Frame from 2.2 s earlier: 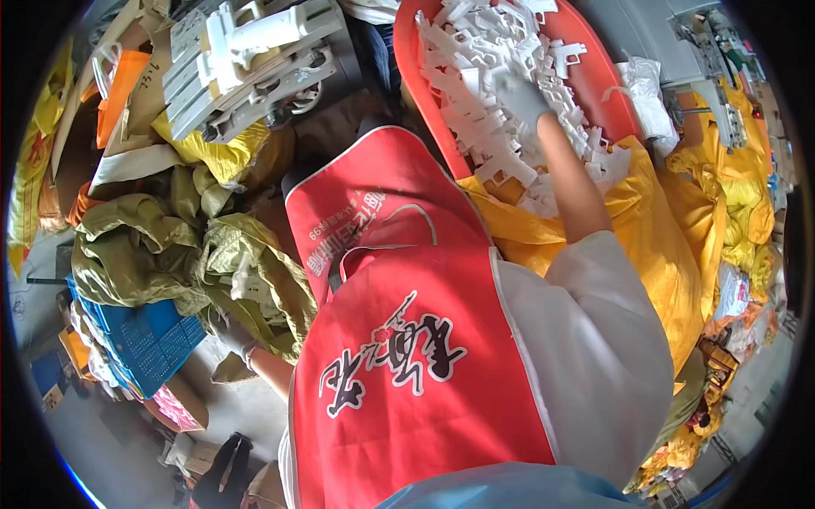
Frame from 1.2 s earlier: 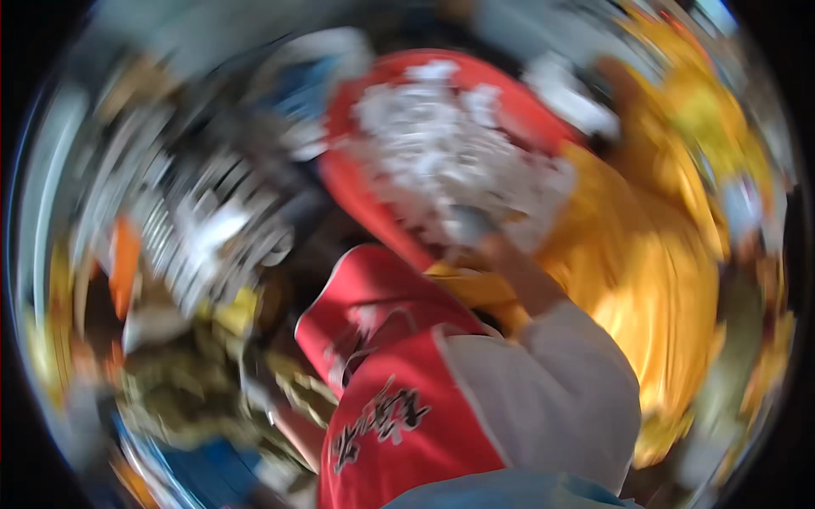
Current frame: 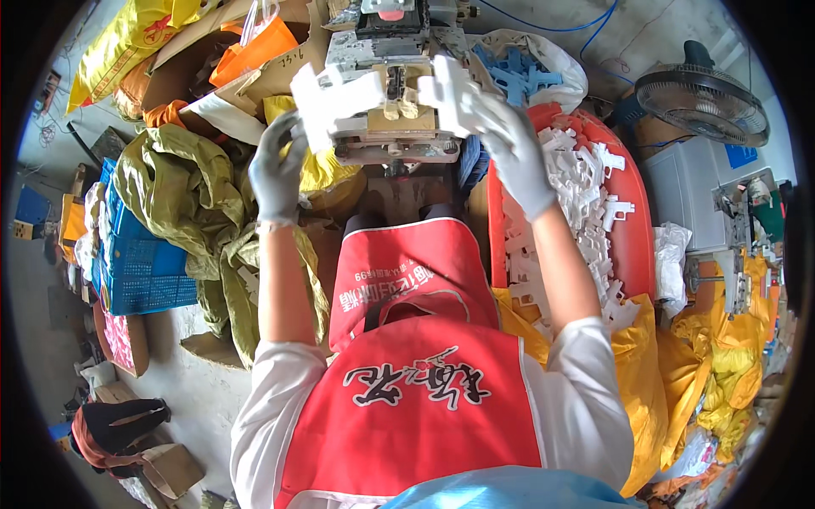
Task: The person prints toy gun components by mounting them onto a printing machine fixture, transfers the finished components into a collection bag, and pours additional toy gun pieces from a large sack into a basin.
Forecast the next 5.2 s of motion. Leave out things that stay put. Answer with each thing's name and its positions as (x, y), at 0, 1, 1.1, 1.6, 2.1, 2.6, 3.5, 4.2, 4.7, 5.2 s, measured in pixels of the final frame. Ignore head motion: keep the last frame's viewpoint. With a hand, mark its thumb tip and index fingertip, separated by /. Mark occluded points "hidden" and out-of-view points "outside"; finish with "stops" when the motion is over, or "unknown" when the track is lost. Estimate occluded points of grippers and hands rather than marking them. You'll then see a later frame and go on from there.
white plastic toy gun: (456, 97) (407, 101) (407, 101) (407, 101) (407, 101) (410, 105) (280, 199) hidden hidden hidden
white plastic toy gun: hidden hidden hidden hidden (537, 215) (539, 189) (408, 99) stops
left hand: (303, 137)/(292, 120) (262, 266)/(257, 258) (283, 258)/(279, 249) (301, 250)/(300, 242) (314, 155)/(314, 139) (376, 110)/(370, 86) (265, 231)/(259, 221) (297, 276)/(293, 269) (304, 253)/(303, 244) (328, 132)/(327, 112)
right hand: (489, 132)/(489, 101) (529, 225)/(536, 208) (528, 223)/(533, 205) (553, 255)/(545, 238) (553, 238)/(554, 217) (557, 218)/(556, 196) (456, 117)/(447, 90) (563, 229)/(557, 206) (534, 258)/(531, 236) (554, 230)/(549, 223)

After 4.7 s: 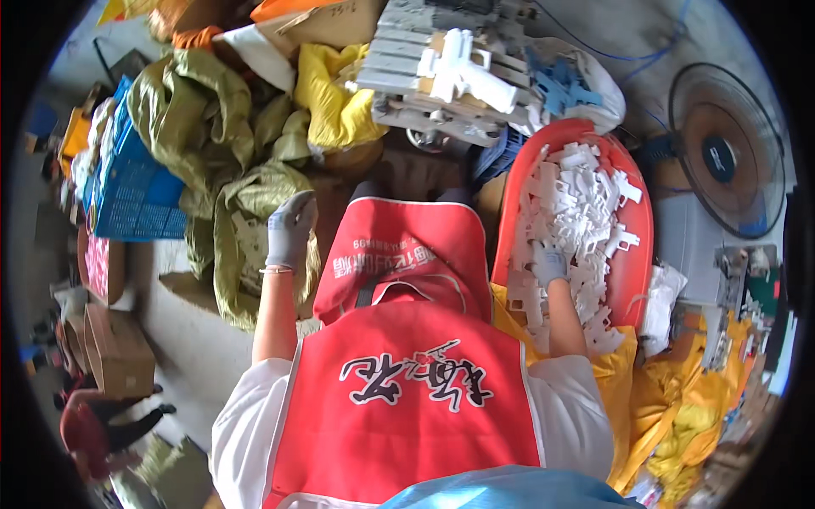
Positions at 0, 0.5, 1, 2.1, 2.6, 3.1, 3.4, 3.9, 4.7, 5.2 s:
white plastic toy gun: (465, 71) (465, 71) (466, 78) (265, 203) hidden hidden hidden hidden hidden hidden
white plastic toy gun: hidden (564, 228) (568, 202) (468, 76) (468, 76) (468, 76) (468, 76) (468, 76) (339, 84) (262, 176)
white plastic toy gun: hidden hidden hidden hidden hidden hidden (548, 224) (546, 202) (496, 72) (466, 73)
left hand: (312, 203)/(313, 193) (377, 81)/(381, 61) (428, 72)/(424, 42) (249, 227)/(243, 220) (253, 256)/(244, 252) (273, 194)/(272, 185) (327, 111)/(326, 93) (409, 75)/(411, 40) (300, 117)/(289, 92) (243, 211)/(238, 198)
right hand: (534, 265)/(536, 243) (563, 242)/(558, 233) (565, 230)/(565, 211) (546, 199)/(550, 185) (519, 236)/(526, 222) (550, 269)/(555, 253) (554, 245)/(564, 227) (553, 239)/(562, 216) (528, 105)/(529, 81) (496, 97)/(492, 70)

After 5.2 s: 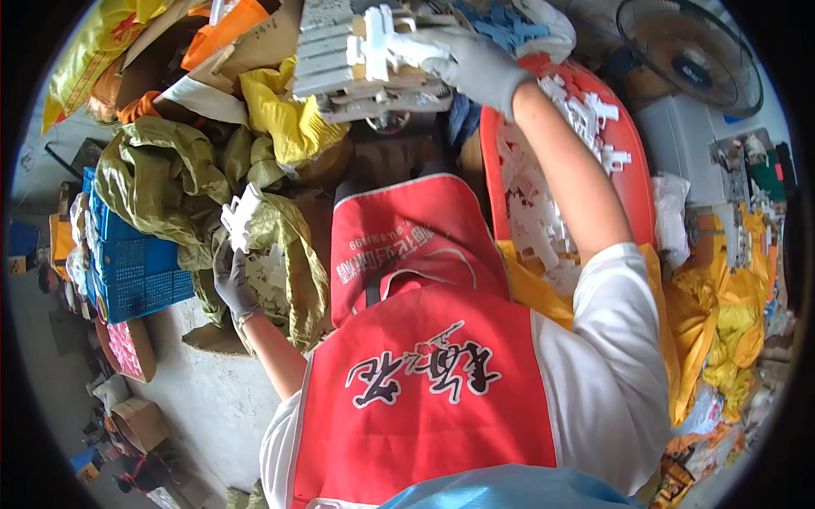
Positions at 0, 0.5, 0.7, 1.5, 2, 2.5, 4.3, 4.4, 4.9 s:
white plastic toy gun: hidden hidden hidden (523, 217) (544, 188) (542, 106) (388, 50) stops
white plastic toy gun: hidden hidden hidden hidden hidden hidden (535, 209) (534, 205) (551, 160)
left hand: (236, 254)/(226, 244) (227, 292)/(223, 286) (238, 256)/(235, 249) (266, 173)/(266, 162) (323, 73)/(318, 44) (334, 70)/(326, 47) (277, 216)/(274, 208) (275, 214)/(272, 205) (273, 121)/(274, 108)
right hand: (429, 58)/(415, 34) (542, 221)/(546, 210) (542, 240)/(553, 214) (521, 234)/(520, 219) (551, 199)/(540, 187) (542, 135)/(543, 109) (562, 195)/(566, 191) (562, 194)/(567, 192) (574, 177)/(571, 169)

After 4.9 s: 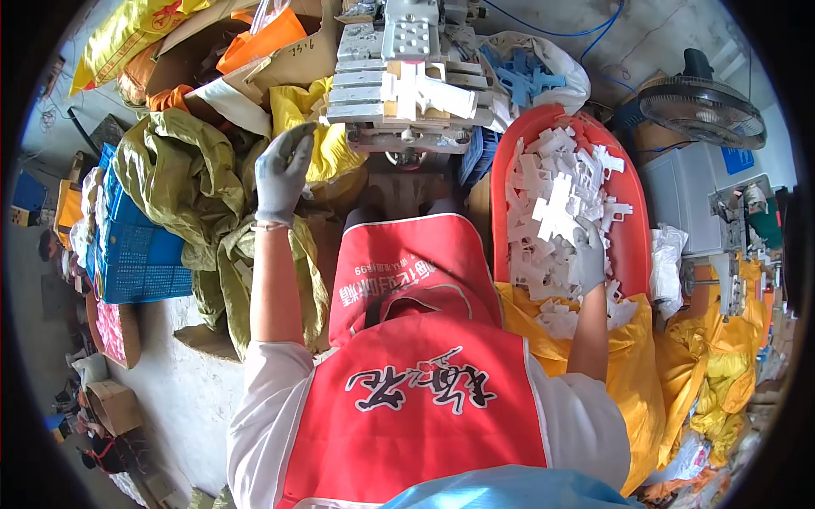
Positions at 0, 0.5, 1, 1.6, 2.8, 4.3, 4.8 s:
white plastic toy gun: (423, 92) (423, 92) (423, 79) (274, 189) hidden hidden hidden
white plastic toy gun: (556, 213) (550, 200) (505, 84) (427, 81) (373, 78) (363, 88) (270, 197)
white plastic toy gun: hidden hidden hidden hidden hidden (478, 89) (422, 88)
left hand: (307, 140)/(309, 128) (379, 96)/(378, 72) (383, 94)/(380, 75) (256, 220)/(250, 210) (259, 257)/(258, 253) (335, 112)/(326, 93) (261, 229)/(256, 221)
right hand: (576, 230)/(574, 222) (568, 225)/(569, 209) (544, 109)/(532, 94) (456, 89)/(451, 82) (531, 250)/(536, 231) (513, 129)/(516, 99) (467, 111)/(443, 85)

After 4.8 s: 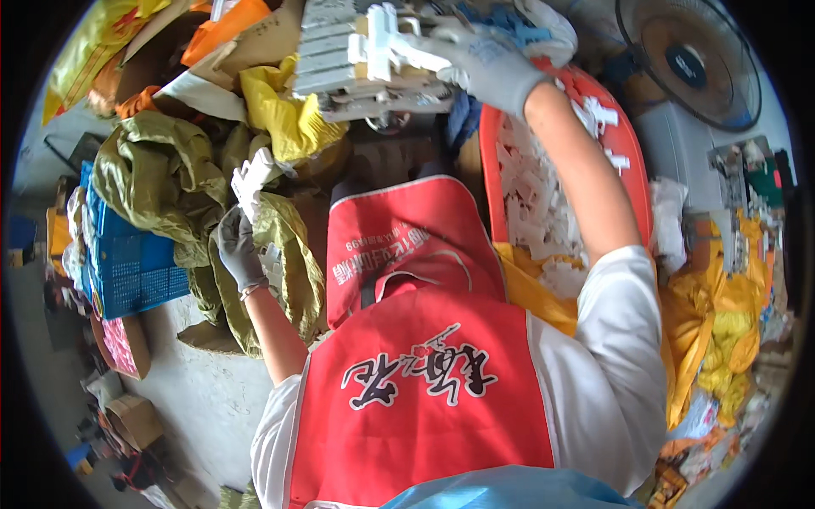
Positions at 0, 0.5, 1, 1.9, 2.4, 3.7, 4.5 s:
white plastic toy gun: (391, 45) (398, 48) (398, 48) (398, 48) (398, 48) (267, 162) (242, 240)
white plastic toy gun: hidden hidden hidden hidden (536, 211) (395, 29) (390, 48)
left hand: (244, 216)/(238, 209) (226, 269)/(223, 264) (300, 232)/(299, 225) (288, 203)/(287, 195) (329, 62)/(329, 41) (258, 198)/(253, 187) (240, 267)/(234, 262)
right hand: (445, 64)/(414, 39) (540, 207)/(545, 197) (532, 182)/(534, 180) (538, 195)/(542, 194) (546, 216)/(544, 200) (439, 42)/(427, 28) (527, 129)/(523, 116)

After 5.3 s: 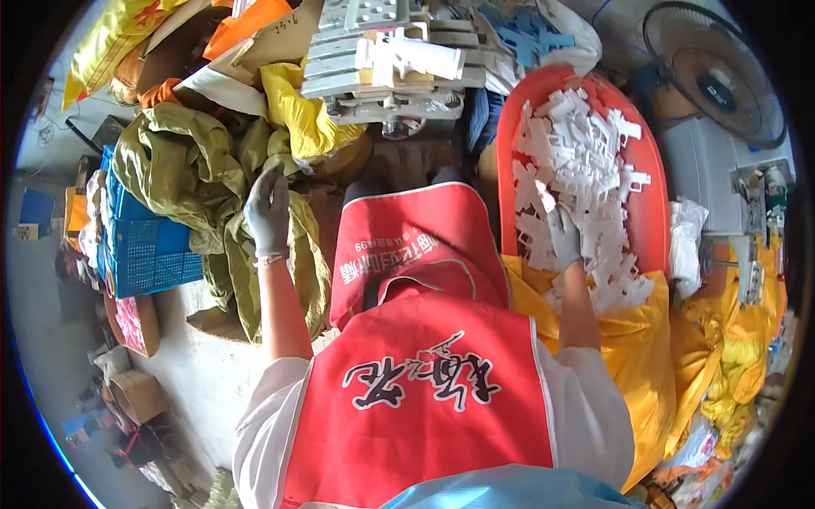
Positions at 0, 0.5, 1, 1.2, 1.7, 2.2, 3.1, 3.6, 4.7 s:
white plastic toy gun: (400, 57) (402, 52) (260, 137) (253, 182) (253, 246) hidden hidden hidden hidden
white plastic toy gun: (549, 204) (558, 152) (403, 41) (402, 51) (401, 55) (401, 55) (401, 55) (400, 50) (251, 240)
white plastic toy gun: hidden hidden hidden hidden hidden hidden hidden (580, 166) (380, 41)
left hand: (280, 178)/(277, 165) (362, 67)/(362, 37) (246, 171)/(235, 161) (243, 215)/(237, 208) (233, 263)/(229, 258) (270, 231)/(268, 223) (301, 134)/(300, 118) (361, 61)/(358, 38) (239, 255)/(235, 250)
right hand: (547, 215)/(552, 203) (563, 181)/(559, 162) (448, 63)/(429, 34) (450, 70)/(420, 48) (552, 212)/(556, 200) (533, 228)/(533, 212) (534, 238)/(543, 215) (584, 193)/(580, 184) (563, 192)/(565, 184)

